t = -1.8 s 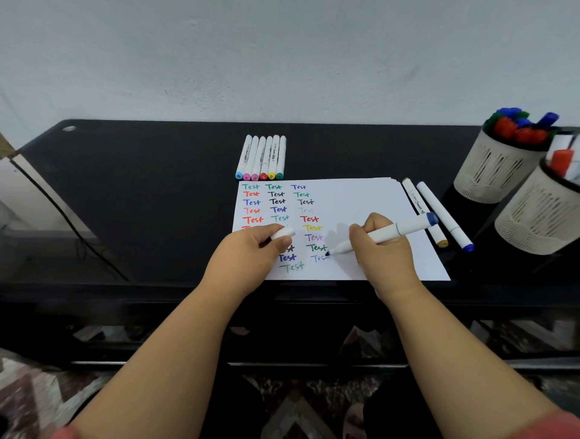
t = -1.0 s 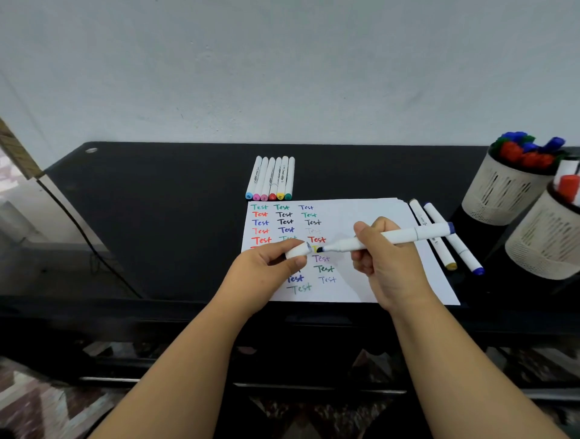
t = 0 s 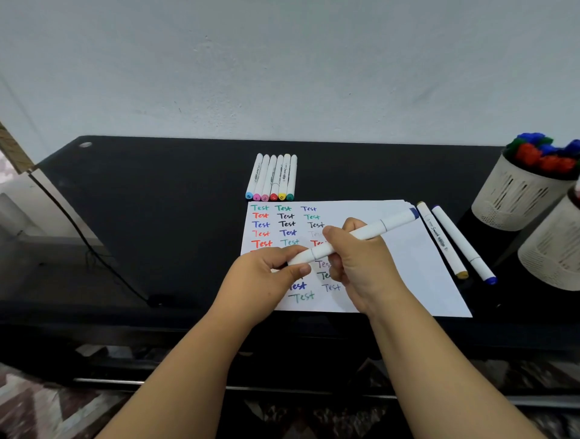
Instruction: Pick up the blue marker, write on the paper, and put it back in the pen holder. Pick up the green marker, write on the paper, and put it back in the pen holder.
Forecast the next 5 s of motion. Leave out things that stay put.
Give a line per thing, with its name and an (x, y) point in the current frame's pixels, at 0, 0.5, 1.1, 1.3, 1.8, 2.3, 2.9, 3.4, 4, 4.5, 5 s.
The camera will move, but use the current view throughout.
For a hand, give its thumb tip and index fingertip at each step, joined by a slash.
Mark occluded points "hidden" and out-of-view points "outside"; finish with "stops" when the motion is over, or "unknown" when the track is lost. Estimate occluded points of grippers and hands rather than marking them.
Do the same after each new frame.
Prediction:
white marker with blue end: (359, 235) (360, 236) (329, 243) (366, 229) outside outside outside outside outside stops
white marker cap: (302, 258) (303, 253) (290, 261) hidden hidden hidden hidden hidden hidden hidden hidden
left hand: (309, 262)/(315, 247) (306, 255)/(310, 236) (299, 260)/(306, 251) (328, 254)/(322, 221) (424, 257)/(406, 223) (416, 263)/(397, 227) (416, 263)/(399, 227) (415, 265)/(397, 231) (332, 253)/(325, 225) (291, 237)/(284, 209) (288, 235)/(283, 205)
right hand: (325, 231)/(353, 243) (326, 221)/(341, 244) (326, 258)/(319, 238) (372, 241)/(367, 226) outside outside outside outside (419, 184)/(431, 193) (315, 187)/(299, 171) (311, 195)/(284, 181)

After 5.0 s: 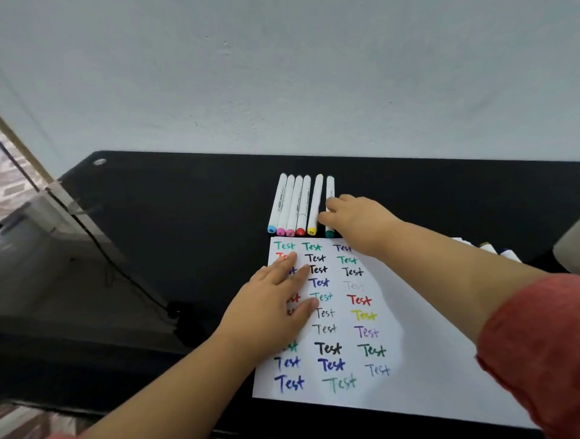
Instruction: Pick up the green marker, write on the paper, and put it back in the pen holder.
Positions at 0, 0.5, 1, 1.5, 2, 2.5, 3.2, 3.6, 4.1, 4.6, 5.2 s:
white marker with green end: (330, 205) (375, 210) (413, 313) (419, 316) (419, 314) (464, 306) (478, 349) (463, 348) (467, 351) (488, 347) (466, 348)
white marker cap: hidden (336, 212) (349, 339) (360, 364) (356, 356) (329, 342) (327, 339) (328, 335) stops
left hand: (320, 290)/(313, 247) (319, 292)/(304, 250) (356, 340)/(358, 320) (375, 365)/(377, 386) (364, 355)/(364, 382) (339, 339)/(340, 357) (339, 340)/(341, 327) (340, 335)/(339, 316) (340, 338)/(339, 319) stops
right hand: (344, 229)/(313, 211) (388, 213)/(396, 207) (453, 308)/(445, 307) (378, 304)/(382, 331) (380, 303)/(384, 337) (433, 289)/(435, 317) (420, 338)/(443, 371) (409, 342)/(428, 369) (410, 347)/(438, 380) (429, 342)/(454, 375) (414, 347)/(441, 380)

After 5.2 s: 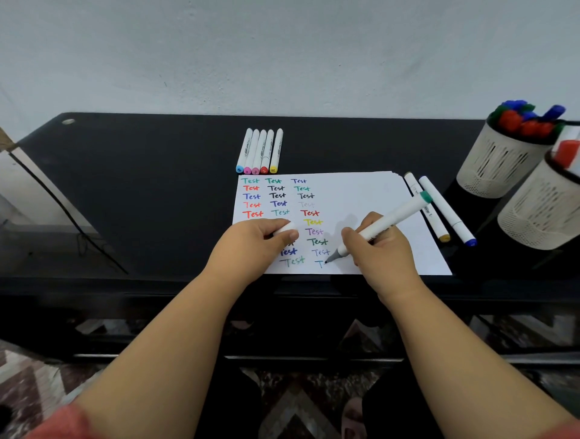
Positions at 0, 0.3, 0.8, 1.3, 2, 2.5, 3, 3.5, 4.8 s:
white marker with green end: (380, 226) (385, 224) (389, 224) (396, 221) (378, 215) (372, 216) (364, 203) (337, 196) outside
white marker cap: (285, 228) (285, 228) (286, 229) (287, 230) (312, 239) (306, 234) (307, 222) (293, 217) hidden
left hand: (294, 226)/(292, 216) (293, 227)/(291, 216) (294, 226)/(290, 216) (296, 229)/(291, 218) (325, 243)/(334, 227) (317, 239)/(315, 226) (322, 222)/(328, 218) (307, 214)/(311, 220) (409, 235)/(392, 204)
right hand: (344, 228)/(360, 241) (350, 228)/(366, 242) (355, 228)/(371, 239) (363, 226)/(375, 235) (335, 213)/(348, 227) (332, 227)/(341, 222) (328, 214)/(336, 212) (341, 206)/(338, 177) outside

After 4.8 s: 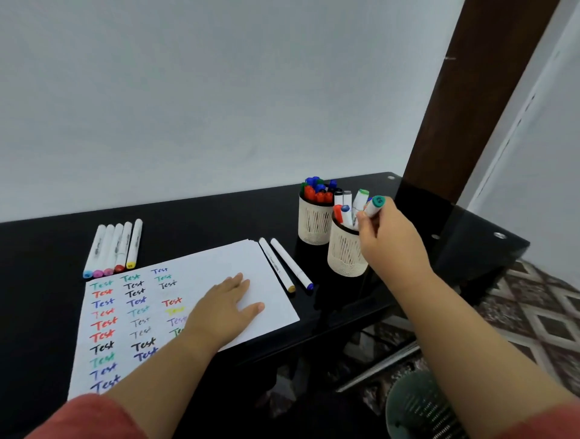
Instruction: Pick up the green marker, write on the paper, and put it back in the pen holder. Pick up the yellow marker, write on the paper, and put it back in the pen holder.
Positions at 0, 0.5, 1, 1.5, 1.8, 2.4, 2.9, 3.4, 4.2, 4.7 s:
white marker with green end: (369, 211) (359, 208) (357, 220) (359, 218) (361, 217) (361, 217) (361, 217) (361, 217) (361, 217) hidden
white marker with yellow end: (134, 243) (134, 243) (134, 243) (134, 243) (134, 243) (134, 243) (133, 244) (153, 233) (210, 279) (203, 280)
left hand: (261, 297)/(247, 271) (260, 297)/(245, 271) (259, 297)/(246, 272) (259, 294)/(243, 272) (239, 294)/(228, 274) (151, 295)/(142, 273) (143, 296)/(136, 271) (142, 297)/(136, 274) (169, 311)/(170, 303) (166, 311)/(169, 321)
right hand: (359, 209)/(365, 209) (354, 210)/(361, 184) (354, 207)/(358, 198) (349, 209)/(350, 207) (303, 220)/(309, 223) (187, 240)/(197, 242) (157, 254)/(119, 246) (153, 237)/(141, 227) (202, 266)/(196, 281) (175, 284)/(177, 300)

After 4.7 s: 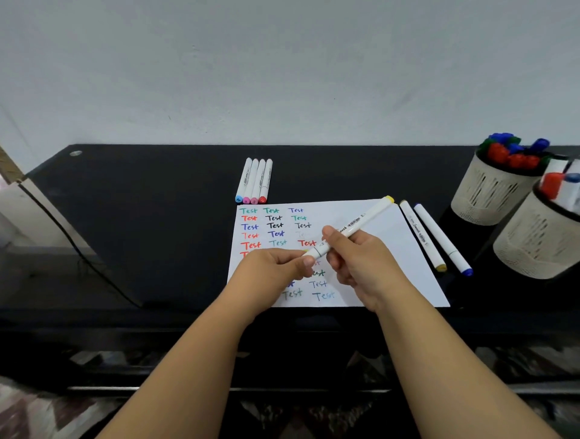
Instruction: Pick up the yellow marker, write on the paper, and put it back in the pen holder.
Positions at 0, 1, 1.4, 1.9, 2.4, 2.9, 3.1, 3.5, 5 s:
white marker with yellow end: (349, 230) (350, 227) (347, 223) (344, 221) (379, 202) (358, 181) (355, 186) (351, 189) (361, 186)
white marker cap: (311, 255) (308, 250) (305, 247) (305, 252) (289, 234) (281, 214) (280, 213) (287, 213) (286, 215)
left hand: (317, 251)/(319, 261) (309, 244)/(316, 249) (307, 241)/(314, 247) (308, 256)/(311, 258) (295, 232)/(298, 240) (285, 210)/(283, 204) (284, 209)/(280, 204) (292, 211)/(289, 204) (290, 212)/(285, 205)
right hand: (325, 226)/(325, 242) (326, 221)/(324, 235) (322, 219)/(320, 230) (327, 219)/(325, 229) (353, 195)/(349, 202) (328, 175)/(337, 188) (329, 182)/(338, 194) (324, 187)/(335, 197) (340, 189)/(346, 195)

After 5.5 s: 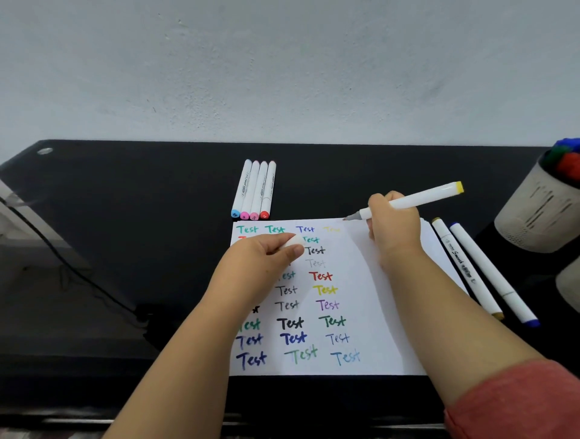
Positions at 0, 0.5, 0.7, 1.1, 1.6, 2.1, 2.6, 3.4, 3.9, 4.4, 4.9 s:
white marker with yellow end: (405, 202) (408, 206) (427, 233) (402, 245) (374, 246) (359, 238) (349, 241) outside outside outside outside
white marker cap: (294, 242) (301, 248) (312, 257) (320, 273) (304, 266) (295, 256) (297, 264) hidden hidden hidden hidden
left hand: (300, 241)/(295, 227) (311, 251)/(309, 236) (325, 261)/(330, 250) (338, 276)/(340, 254) (317, 267)/(316, 263) (307, 254)/(313, 243) (312, 258)/(314, 262) (414, 310)/(382, 252) (411, 311)/(382, 256) (412, 310)/(381, 255) (406, 309)/(379, 256)
right hand: (374, 205)/(386, 211) (366, 201)/(376, 210) (373, 218)/(400, 240) (341, 241)/(363, 259) (348, 239)/(344, 248) (335, 232)/(327, 244) (325, 256)/(316, 235) outside outside outside outside

